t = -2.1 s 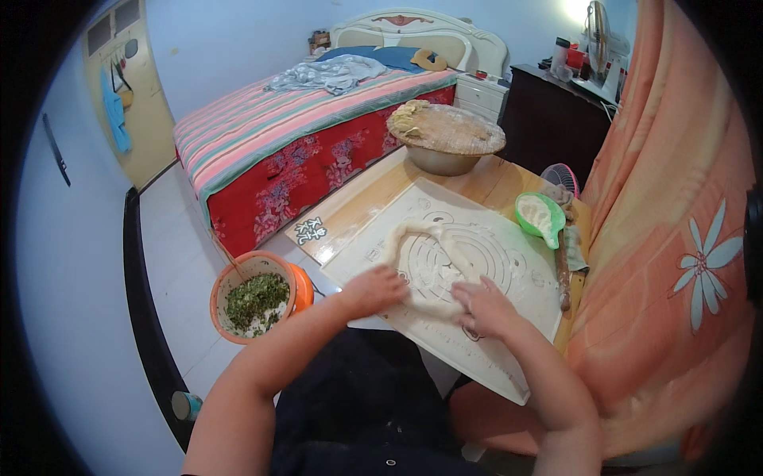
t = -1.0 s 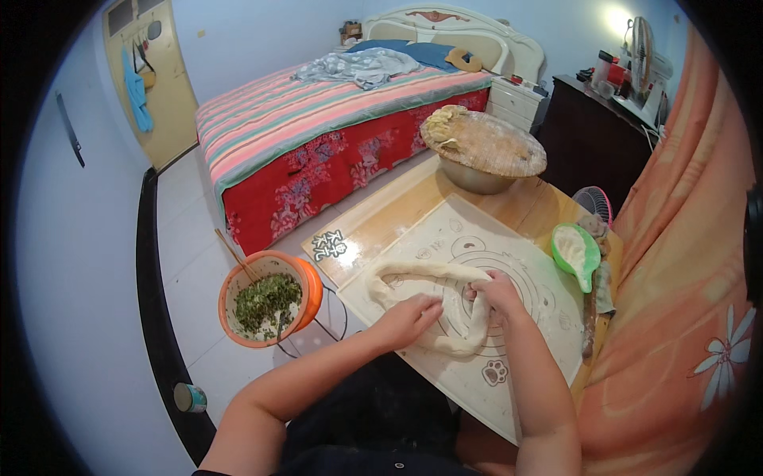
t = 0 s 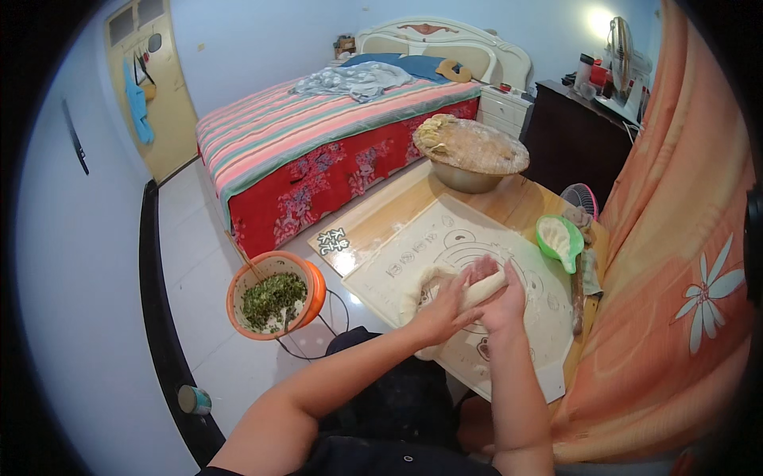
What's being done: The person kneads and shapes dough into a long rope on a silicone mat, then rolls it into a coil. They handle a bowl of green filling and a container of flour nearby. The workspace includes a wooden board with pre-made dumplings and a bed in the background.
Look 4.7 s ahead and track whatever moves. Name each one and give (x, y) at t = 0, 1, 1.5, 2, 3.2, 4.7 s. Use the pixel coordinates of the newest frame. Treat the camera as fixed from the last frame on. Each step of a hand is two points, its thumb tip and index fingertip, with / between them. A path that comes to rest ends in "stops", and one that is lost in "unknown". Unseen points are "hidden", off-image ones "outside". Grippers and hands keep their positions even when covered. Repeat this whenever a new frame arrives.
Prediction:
long rope of pale dough: (432, 277) (446, 272) (452, 261) (451, 262) (483, 263) (474, 264)
left hand: (475, 309)/(469, 270) (421, 263)/(420, 240) (446, 271)/(444, 257) (424, 262)/(423, 253) (417, 315)/(422, 308) (482, 310)/(507, 297)
right hand: (509, 261)/(497, 263) (468, 276)/(472, 260) (448, 274)/(454, 260) (470, 271)/(482, 264) (431, 321)/(437, 318) (530, 354)/(531, 339)

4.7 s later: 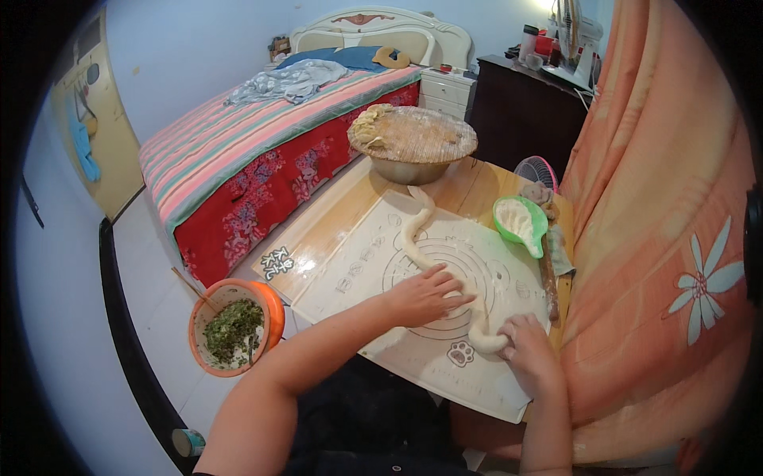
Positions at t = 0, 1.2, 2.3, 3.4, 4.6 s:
long rope of pale dough: (429, 265) (364, 275) (361, 286) (340, 298) (339, 281)
left hand: (446, 313)/(471, 295) (436, 345)/(432, 312) (492, 323)/(495, 304) (339, 269)/(346, 248) (417, 319)/(419, 302)
right hand: (506, 350)/(504, 335) (437, 347)/(447, 317) (513, 295)/(492, 283) (452, 349)/(454, 331) (452, 333)/(451, 317)

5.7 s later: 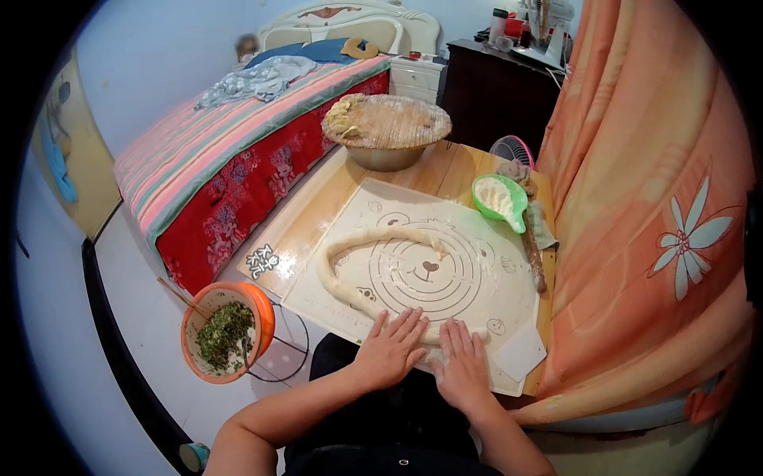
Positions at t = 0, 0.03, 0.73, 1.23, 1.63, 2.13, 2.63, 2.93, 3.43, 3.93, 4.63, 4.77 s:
long rope of pale dough: (324, 264) (322, 264) (319, 262) (315, 267) (319, 266) (324, 264) (326, 267) (321, 270) (343, 270) (351, 281) (344, 286) (344, 257)
left hand: (421, 341)/(422, 311) (422, 334)/(423, 305) (459, 284)/(452, 254) (458, 292)/(445, 264) (445, 323)/(438, 294) (437, 365)/(433, 324) (432, 359)/(433, 322) (435, 282)/(425, 258) (397, 337)/(400, 304) (403, 340)/(407, 307) (386, 330)/(388, 299) (388, 288)/(385, 259)
right hand: (432, 349)/(446, 318) (433, 342)/(447, 312) (448, 285)/(461, 260) (455, 288)/(464, 267) (452, 320)/(465, 293) (435, 364)/(442, 330) (434, 363)/(445, 327) (460, 316)/(463, 300) (423, 340)/(431, 309) (442, 352)/(449, 319) (400, 346)/(407, 310) (406, 289)/(423, 260)

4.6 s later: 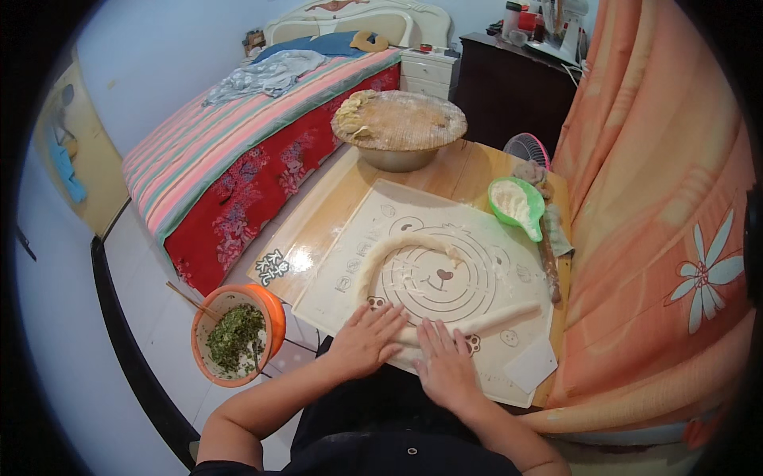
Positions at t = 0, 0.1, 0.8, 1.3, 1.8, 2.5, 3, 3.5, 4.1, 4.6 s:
long rope of pale dough: (360, 292) (360, 262) (373, 282) (329, 273) (328, 274) (329, 274) (327, 274) (324, 274) stops
left hand: (401, 338)/(404, 306) (405, 294)/(402, 264) (364, 284)/(372, 258) (478, 307)/(470, 276) (458, 323)/(457, 292) (457, 281)/(448, 250) (446, 306)/(437, 274) (435, 299)/(428, 269) (440, 269)/(432, 239) (425, 289)/(415, 258)
right hand: (415, 353)/(423, 318) (423, 296)/(441, 266) (479, 285)/(493, 267) (475, 310)/(485, 286) (472, 328)/(484, 304) (473, 280)/(484, 258) (465, 304)/(480, 282) (462, 298)/(477, 274) (463, 274)/(476, 250) (455, 295)/(469, 269)

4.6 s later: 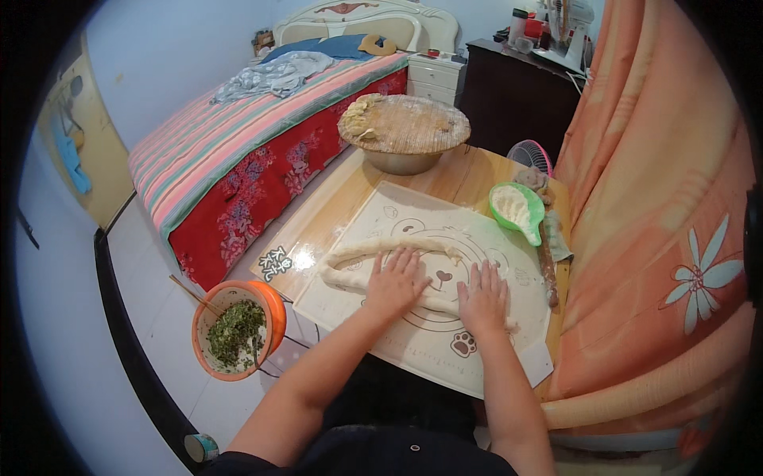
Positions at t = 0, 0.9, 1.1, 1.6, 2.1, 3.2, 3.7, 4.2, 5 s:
left hand: (427, 291)/(418, 262) (377, 313)/(377, 285) (400, 273)/(394, 247) (445, 307)/(436, 276) (418, 312)/(417, 280) (442, 347)/(434, 309) (425, 357)/(424, 318) (449, 342)/(444, 306) (420, 313)/(417, 282)
right hand: (456, 299)/(471, 274) (478, 321)/(492, 296) (485, 276)/(501, 254) (448, 300)/(464, 275) (461, 315)/(476, 289) (431, 336)/(439, 309) (447, 346)/(455, 322) (435, 332)/(443, 304) (469, 312)/(483, 288)

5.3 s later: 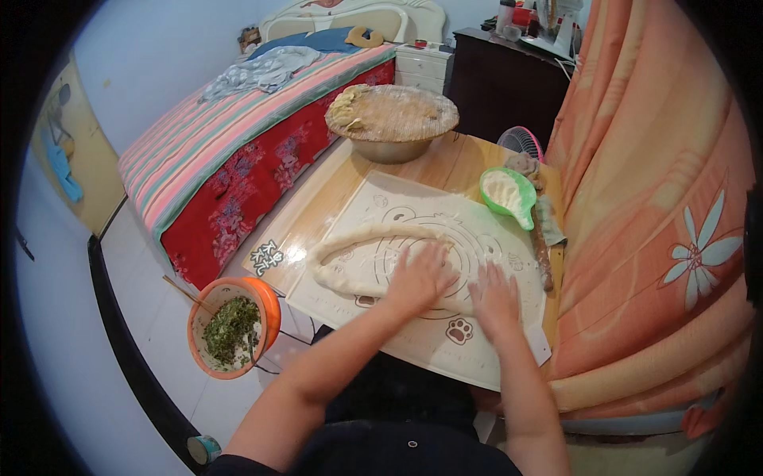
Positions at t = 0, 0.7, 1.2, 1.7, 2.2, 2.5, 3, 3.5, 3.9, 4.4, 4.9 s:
long rope of pale dough: (316, 270) (323, 269) (321, 268) (322, 270) (321, 272) (320, 269) (313, 267) (348, 287) (332, 289) (311, 279) (316, 275)
left hand: (447, 285)/(440, 255) (436, 326)/(441, 297) (426, 308)/(430, 283) (436, 324)/(436, 292) (422, 349)/(427, 312) (413, 262)/(402, 233) (377, 290)/(374, 261) (348, 277)/(351, 253) (331, 282)/(333, 259) (434, 328)/(435, 293) (407, 330)/(408, 294)
right hand: (473, 289)/(486, 267) (482, 326)/(490, 300) (500, 305)/(498, 290) (467, 326)/(485, 299) (462, 350)/(478, 321) (465, 273)/(482, 250) (441, 295)/(457, 269) (459, 303)/(474, 279) (461, 322)/(476, 295) (439, 327)/(451, 295) (456, 344)/(470, 313)

